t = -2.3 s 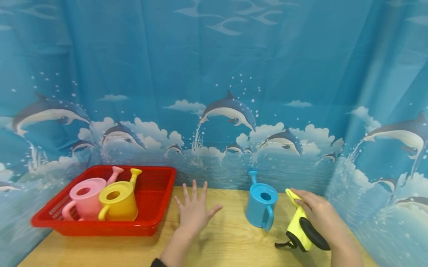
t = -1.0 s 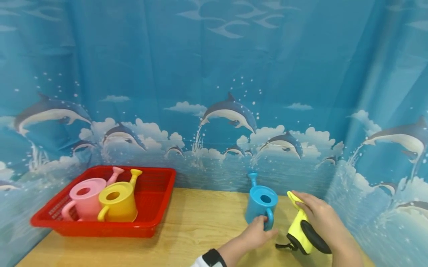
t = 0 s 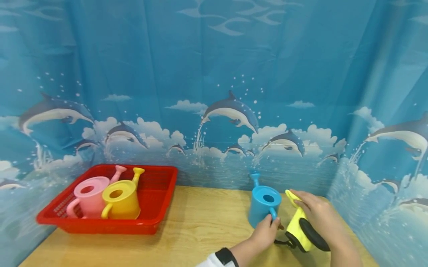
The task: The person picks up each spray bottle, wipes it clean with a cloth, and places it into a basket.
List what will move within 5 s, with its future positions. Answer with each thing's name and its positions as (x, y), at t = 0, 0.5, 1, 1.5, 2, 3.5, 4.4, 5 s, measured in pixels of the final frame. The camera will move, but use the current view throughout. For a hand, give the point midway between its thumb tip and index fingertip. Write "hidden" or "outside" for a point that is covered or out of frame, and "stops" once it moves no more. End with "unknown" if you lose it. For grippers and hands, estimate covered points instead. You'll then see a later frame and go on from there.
blue plastic watering can: (264, 206) (262, 206) (258, 207) (255, 206) (242, 208) (238, 218) (224, 203) (238, 219)
yellow and black cloth: (300, 228) (301, 228) (301, 227) (301, 228) (296, 222) (263, 218) (254, 216) (260, 221)
left hand: (280, 222) (268, 206) (258, 198) (240, 192) (219, 196) (223, 203) (207, 196) (227, 208)
right hand: (292, 197) (293, 197) (292, 197) (292, 196) (288, 193) (237, 211) (227, 223) (244, 206)

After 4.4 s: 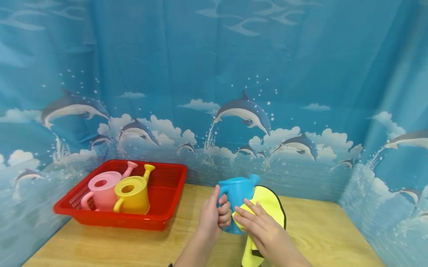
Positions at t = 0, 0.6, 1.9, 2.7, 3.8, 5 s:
blue plastic watering can: (236, 203) (250, 220) (252, 219) (234, 199) (250, 214) (262, 221)
yellow and black cloth: (265, 219) (272, 224) (275, 220) (253, 225) (275, 223) (290, 220)
left hand: (218, 195) (238, 208) (235, 207) (208, 193) (223, 202) (228, 212)
right hand: (239, 224) (256, 208) (263, 209) (245, 219) (270, 201) (287, 195)

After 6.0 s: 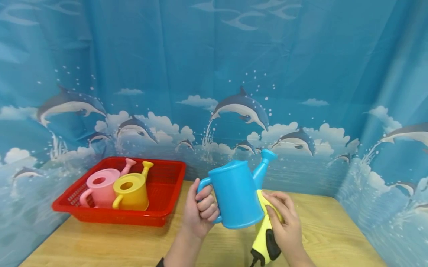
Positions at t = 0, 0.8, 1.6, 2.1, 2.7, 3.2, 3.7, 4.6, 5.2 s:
blue plastic watering can: (237, 195) (254, 209) (223, 185) (227, 190) (230, 193) (230, 191) (228, 193) (240, 207) (234, 205)
yellow and black cloth: (266, 230) (281, 221) (273, 238) (274, 222) (283, 215) (286, 213) (287, 213) (272, 224) (267, 221)
left hand: (197, 190) (218, 205) (187, 187) (200, 189) (215, 200) (228, 210) (233, 219) (245, 236) (242, 229)
right hand: (262, 199) (277, 190) (262, 207) (282, 192) (298, 186) (302, 185) (303, 186) (261, 203) (249, 223)

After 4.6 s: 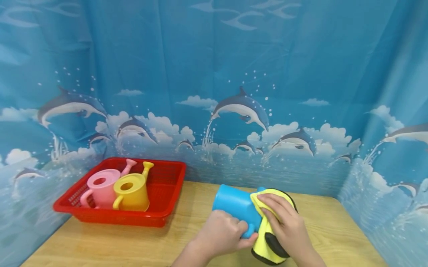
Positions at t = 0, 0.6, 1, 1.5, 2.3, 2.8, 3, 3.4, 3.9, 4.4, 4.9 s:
blue plastic watering can: (239, 208) (234, 206) (233, 207) (238, 223) (238, 211) (239, 224) (241, 225) (238, 217) (242, 223) (246, 228) (241, 225)
yellow and black cloth: (272, 225) (266, 222) (271, 220) (261, 215) (281, 239) (263, 231) (263, 229) (285, 238) (285, 237) (263, 218) (280, 235)
left hand: (245, 237) (241, 230) (248, 238) (255, 250) (245, 241) (255, 255) (252, 253) (242, 238) (247, 250) (245, 250) (236, 241)
right hand: (261, 204) (249, 224) (241, 216) (225, 214) (256, 223) (226, 209) (227, 209) (257, 218) (254, 212) (230, 201) (258, 212)

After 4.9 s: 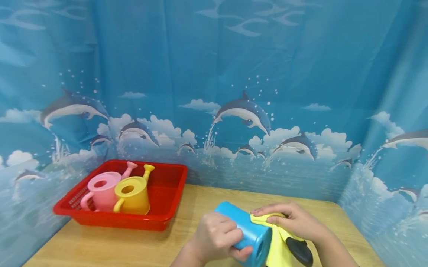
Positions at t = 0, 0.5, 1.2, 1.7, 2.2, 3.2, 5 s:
blue plastic watering can: (244, 231) (241, 229) (242, 231) (240, 230) (244, 233) (238, 233) (228, 225)
yellow and black cloth: (283, 240) (278, 238) (265, 220) (276, 242) (275, 229) (279, 248) (275, 247)
left hand: (240, 247) (239, 250) (233, 242) (229, 239) (237, 250) (224, 238) (213, 227)
right hand: (260, 217) (255, 209) (233, 198) (259, 211) (243, 204) (257, 215) (247, 225)

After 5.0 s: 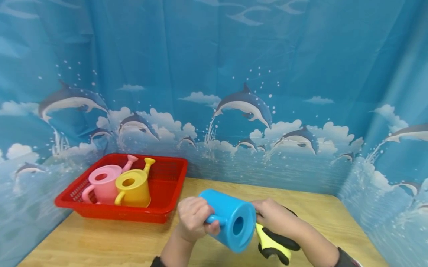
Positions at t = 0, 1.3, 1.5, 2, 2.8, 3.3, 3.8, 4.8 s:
blue plastic watering can: (228, 218) (222, 214) (221, 212) (223, 215) (222, 208) (212, 197) (196, 188) (160, 173)
yellow and black cloth: (275, 239) (273, 236) (271, 236) (268, 240) (271, 222) (282, 222) (295, 219) (324, 216)
left hand: (213, 220) (211, 213) (207, 210) (215, 220) (210, 201) (192, 182) (171, 175) (137, 169)
right hand: (247, 218) (251, 217) (251, 216) (251, 218) (271, 191) (285, 190) (299, 187) (333, 186)

